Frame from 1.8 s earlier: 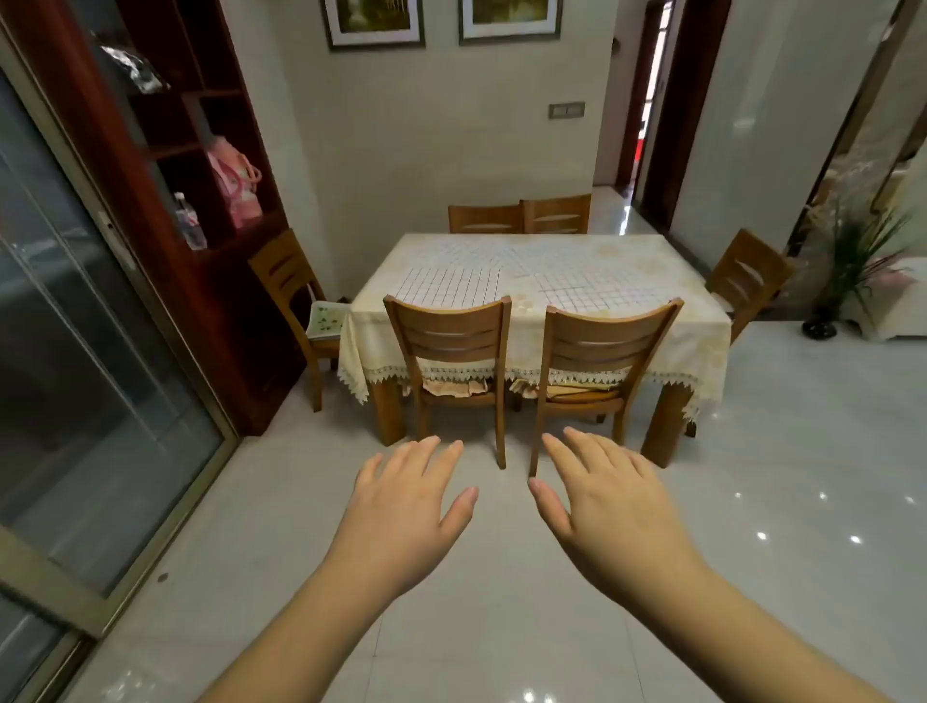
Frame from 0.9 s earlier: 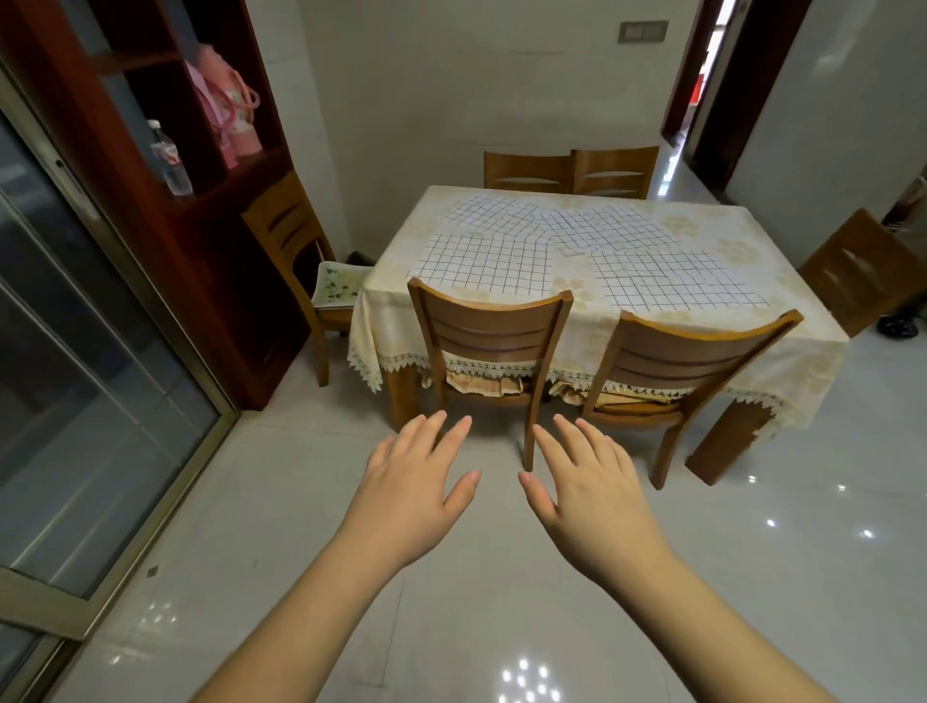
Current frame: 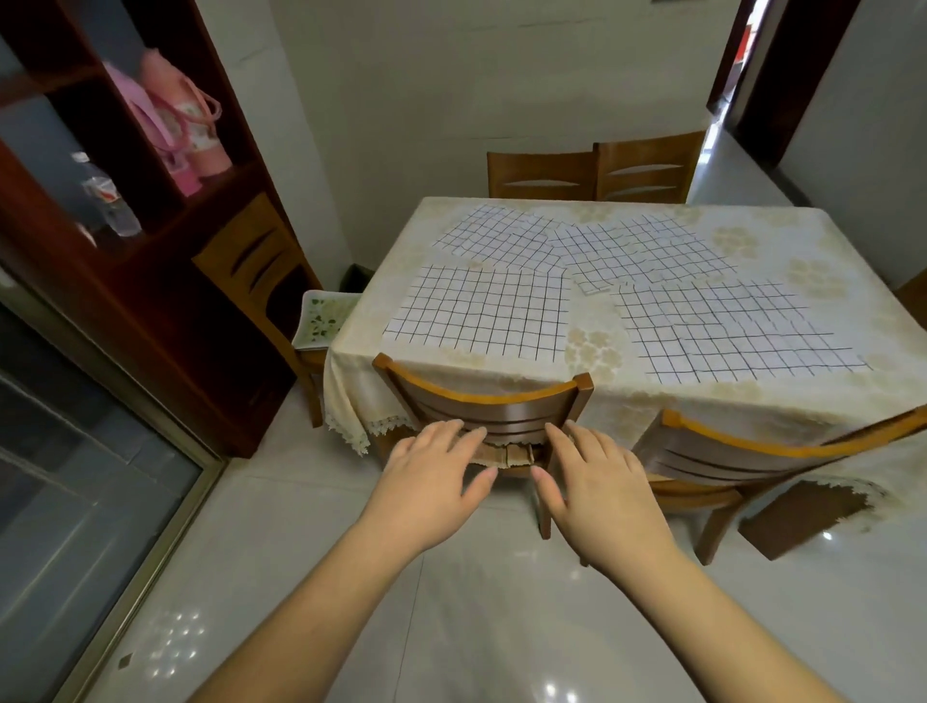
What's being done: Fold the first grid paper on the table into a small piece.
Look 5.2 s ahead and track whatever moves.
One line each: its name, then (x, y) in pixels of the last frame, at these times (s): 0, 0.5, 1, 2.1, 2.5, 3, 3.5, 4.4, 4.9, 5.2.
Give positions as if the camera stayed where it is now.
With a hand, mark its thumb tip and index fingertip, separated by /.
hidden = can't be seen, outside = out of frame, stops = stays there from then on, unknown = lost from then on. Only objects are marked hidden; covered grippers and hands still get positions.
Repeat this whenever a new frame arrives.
white grid paper: (481, 310) (481, 310) (481, 310) (481, 310) (481, 310) (483, 309) (490, 257) (457, 307) (465, 318) (463, 311)
left hand: (493, 462)/(484, 417) (467, 372)/(462, 346) (424, 307)/(428, 291) (478, 295)/(480, 290) (487, 301)/(490, 293) (488, 298)/(483, 290) (500, 229)/(504, 229) (424, 303)/(420, 296) (427, 306)/(424, 300) (428, 292)/(434, 286)
right hand: (537, 469)/(554, 447) (492, 374)/(508, 359) (433, 314)/(452, 309) (452, 331)/(470, 318) (452, 338)/(469, 330) (446, 349)/(462, 358) (455, 296)/(480, 294) (423, 321)/(440, 319) (509, 311)/(520, 309) (488, 306)/(506, 306)

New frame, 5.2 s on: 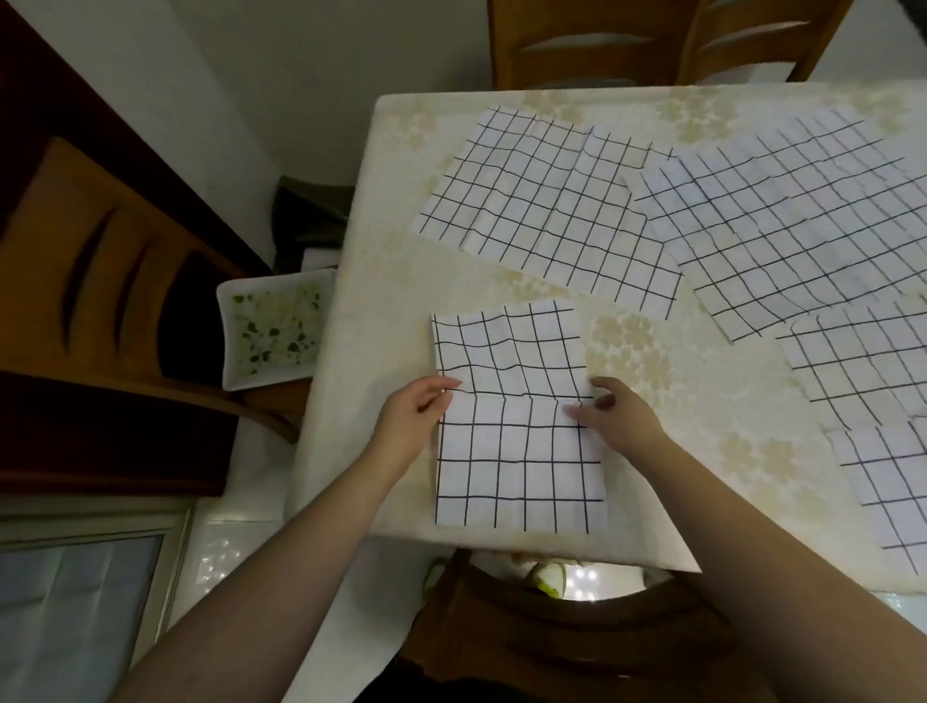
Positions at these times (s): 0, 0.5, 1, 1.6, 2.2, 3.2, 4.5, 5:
white grid paper: (517, 416) (489, 430) (486, 451) (482, 467) (483, 460) (500, 472) (514, 450) (509, 468)
left hand: (448, 398)/(458, 386) (444, 408)/(449, 395) (410, 413)/(413, 414) (425, 367)/(425, 355) (423, 432)/(417, 423) (474, 460)/(480, 444) (471, 411)/(481, 408) (458, 439)/(463, 439)
right hand: (565, 406)/(590, 382) (553, 433)/(556, 417) (569, 466)/(575, 438) (568, 446)/(574, 438) (573, 452)/(565, 455) (550, 467)/(534, 471) (570, 461)/(567, 455) (558, 478)/(556, 462)

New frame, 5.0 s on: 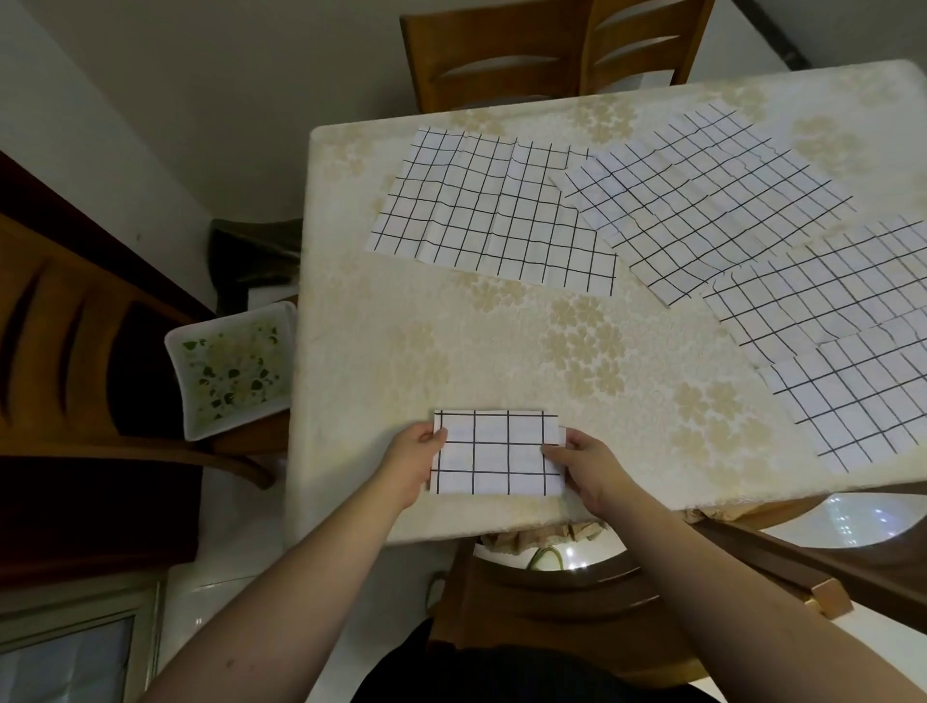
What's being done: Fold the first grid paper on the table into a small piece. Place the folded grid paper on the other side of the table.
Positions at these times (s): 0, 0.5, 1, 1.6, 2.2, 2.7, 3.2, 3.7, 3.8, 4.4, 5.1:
white grid paper: (497, 452) (502, 469) (633, 601) outside outside outside outside outside outside outside outside
left hand: (446, 434)/(450, 433) (445, 439)/(448, 434) (569, 524)/(573, 516) outside outside outside outside outside outside outside outside
right hand: (544, 450)/(539, 436) (557, 471)/(549, 465) (718, 635)/(710, 633) outside outside outside outside outside outside outside outside

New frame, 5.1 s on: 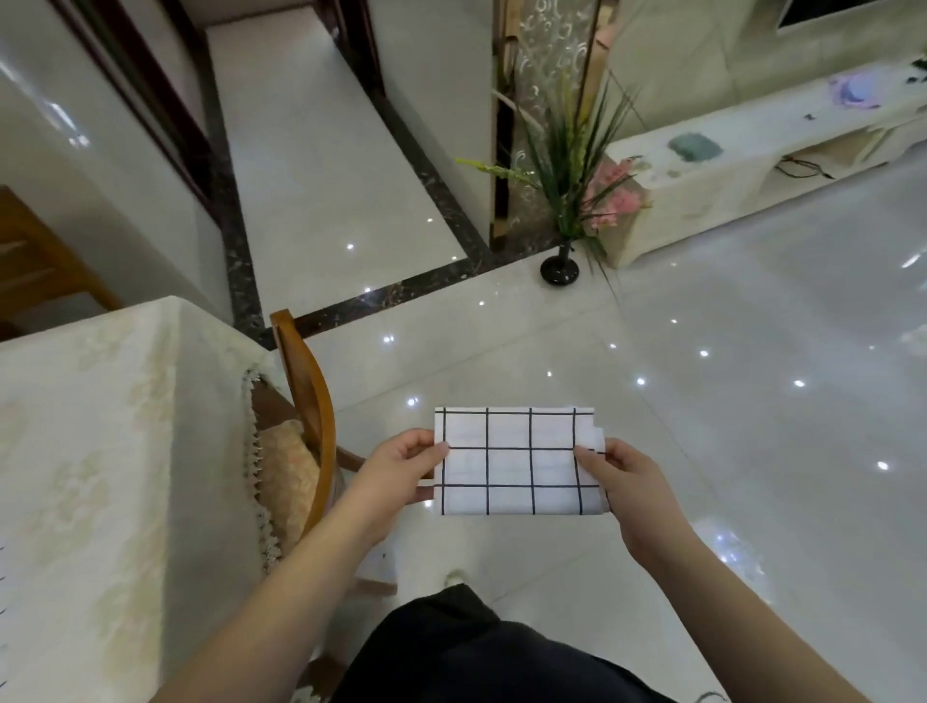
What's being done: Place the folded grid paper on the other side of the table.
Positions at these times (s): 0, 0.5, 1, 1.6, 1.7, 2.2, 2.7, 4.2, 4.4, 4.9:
white grid paper: (519, 461) (441, 315) (383, 227) (283, 204) (258, 210) (169, 248) (125, 320) (123, 365) (118, 359) (117, 356)
left hand: (445, 447)/(453, 445) (381, 311)/(388, 316) (336, 236)/(342, 238) (244, 224)/(251, 226) (219, 232)/(227, 234) (136, 277)/(140, 280) (98, 353)/(107, 359) (131, 362)/(81, 406) (116, 357)/(74, 402) (131, 335)/(99, 363)
right hand: (581, 452)/(573, 451) (481, 293)/(475, 293) (410, 198)/(406, 200) (298, 171)/(293, 176) (270, 177)/(265, 181) (173, 214)/(167, 219) (111, 288)/(122, 293) (107, 339)/(90, 344) (102, 337)/(76, 342) (126, 293)/(106, 305)

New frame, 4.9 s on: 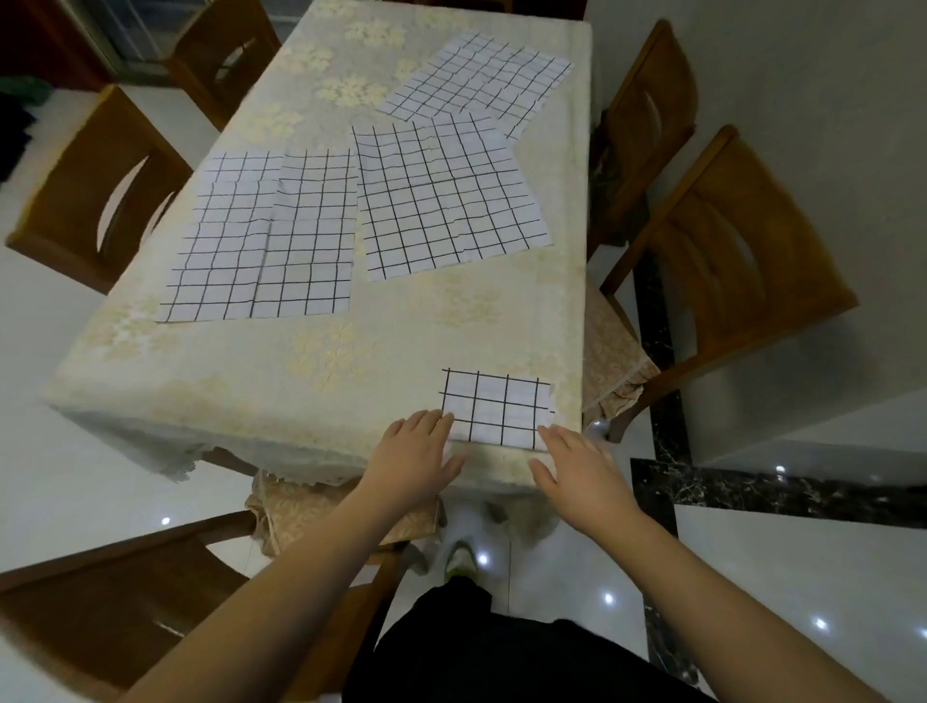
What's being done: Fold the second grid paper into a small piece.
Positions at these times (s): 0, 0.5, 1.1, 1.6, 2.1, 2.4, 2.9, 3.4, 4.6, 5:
left hand: (463, 450)/(449, 407) (449, 588)/(417, 523) outside outside outside outside outside outside outside/(10, 94) (65, 104)/(118, 106)
right hand: (533, 455)/(541, 421) (505, 554)/(506, 500) outside outside outside outside outside outside outside/(23, 124) (78, 141)/(117, 148)

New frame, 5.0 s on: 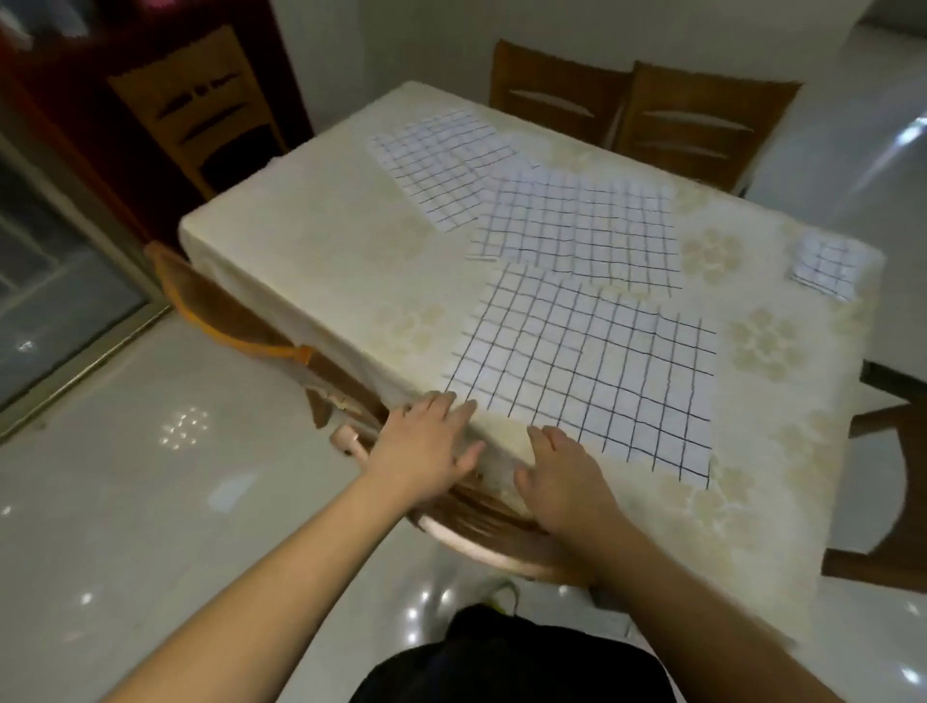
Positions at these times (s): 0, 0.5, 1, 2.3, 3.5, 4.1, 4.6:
left hand: (482, 436)/(472, 393) (563, 340)/(563, 326) (593, 339)/(595, 323) (627, 309)/(611, 300) (526, 331)/(533, 316) (522, 336)/(533, 327) (529, 346)/(533, 329)
right hand: (516, 456)/(528, 420) (557, 408)/(583, 384) (531, 420)/(549, 421) (546, 410)/(569, 403) (532, 394)/(556, 388) (500, 399)/(519, 388) (536, 418)/(546, 406)

